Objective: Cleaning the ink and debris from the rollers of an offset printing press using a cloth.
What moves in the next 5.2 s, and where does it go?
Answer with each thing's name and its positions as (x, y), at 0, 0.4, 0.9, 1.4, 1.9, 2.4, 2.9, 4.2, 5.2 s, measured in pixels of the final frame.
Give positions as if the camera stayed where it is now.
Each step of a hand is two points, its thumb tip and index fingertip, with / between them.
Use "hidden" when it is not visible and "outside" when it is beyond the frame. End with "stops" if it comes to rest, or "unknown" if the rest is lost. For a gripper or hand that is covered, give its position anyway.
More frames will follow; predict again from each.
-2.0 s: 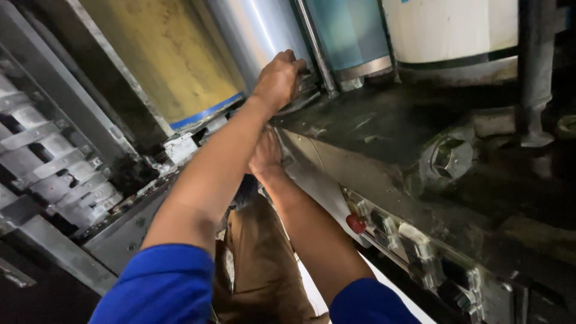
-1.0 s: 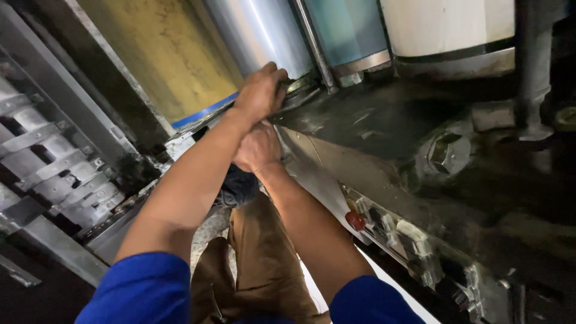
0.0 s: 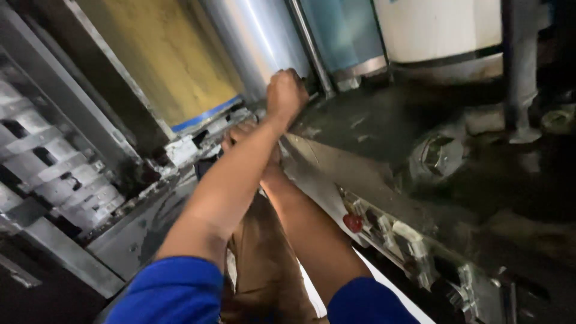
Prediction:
left hand: (295, 81)/(294, 82) (294, 85)/(291, 86) (294, 85)/(292, 85) (296, 87)/(292, 85) (293, 86)/(292, 86) (296, 83)/(290, 84) (291, 91)/(286, 92) (294, 87)/(286, 86) (247, 90)/(242, 85)

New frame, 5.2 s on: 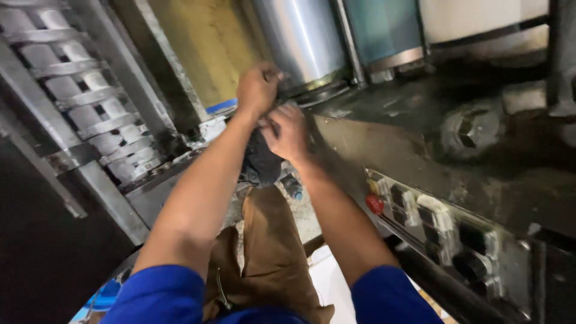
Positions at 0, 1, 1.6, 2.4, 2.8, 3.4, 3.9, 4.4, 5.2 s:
small dark scraper blade: (283, 76) (305, 87) (305, 83) (304, 86) (310, 83) hidden hidden hidden (317, 78)
left hand: (283, 73)/(278, 69) (305, 87)/(295, 87) (305, 83)/(295, 82) (306, 85)/(295, 87) (310, 81)/(300, 81) (324, 72)/(320, 69) (323, 76)/(317, 72) (325, 74)/(317, 69) (311, 79)/(312, 76)
right hand: (265, 122)/(271, 120) (269, 124)/(274, 124) (269, 125)/(275, 125) (271, 125)/(276, 125) (270, 124)/(275, 124) (269, 133)/(275, 119) (267, 132)/(271, 116) (267, 138)/(273, 124) (271, 126)/(276, 126)

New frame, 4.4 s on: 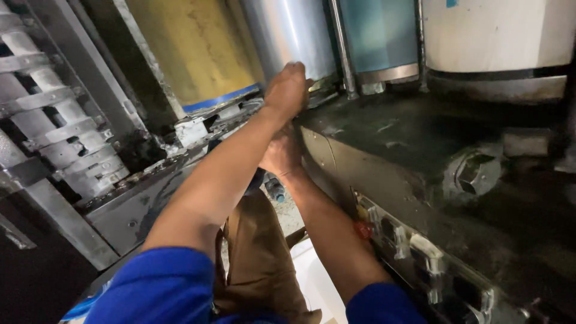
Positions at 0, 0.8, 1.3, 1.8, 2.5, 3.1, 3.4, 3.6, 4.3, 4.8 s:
dark cleaning cloth: (255, 180) (255, 180) (255, 180) (255, 180) (249, 187) (249, 57) (289, 22) (296, 42) (282, 52) (286, 58)
small dark scraper blade: hidden (303, 85) (306, 88) (280, 60) (274, 126) (291, 209) (303, 215) (306, 213) (302, 207) (303, 206)
left hand: (310, 80)/(302, 75) (296, 86)/(297, 82) (300, 87)/(298, 83) (275, 66)/(271, 63) (255, 167)/(249, 153) (265, 62)/(252, 53) (315, 48)/(317, 17) (319, 78)/(327, 52) (286, 89)/(304, 75) (292, 103)/(312, 79)
right hand: (247, 147)/(254, 132) (252, 136)/(258, 137) (253, 136)/(259, 135) (251, 134)/(256, 132) (269, 135)/(266, 131) (294, 214)/(289, 211) (304, 217)/(300, 216) (304, 218)/(299, 217) (301, 216)/(299, 216) (302, 212)/(299, 212)

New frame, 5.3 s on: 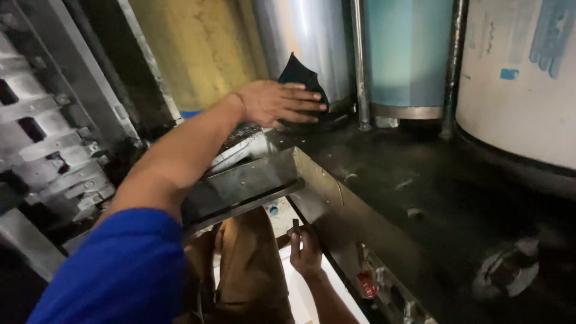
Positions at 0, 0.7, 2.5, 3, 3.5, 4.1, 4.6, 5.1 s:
dark cleaning cloth: (301, 88) (311, 77) (304, 88) (318, 76) (311, 42) outside (251, 201) outside
small dark scraper blade: (296, 226) (294, 216) (293, 211) (288, 209) (287, 208) (287, 222) hidden hidden
left hand: (284, 123)/(317, 116) (290, 126)/(325, 114) (299, 119)/(325, 99) (322, 107)/(343, 82) unknown
right hand: (295, 233)/(292, 233) (292, 223)/(291, 222) (290, 219)/(288, 220) (287, 218)/(285, 219) (287, 220)/(284, 220) (287, 225)/(285, 221) (301, 271)/(300, 259) outside

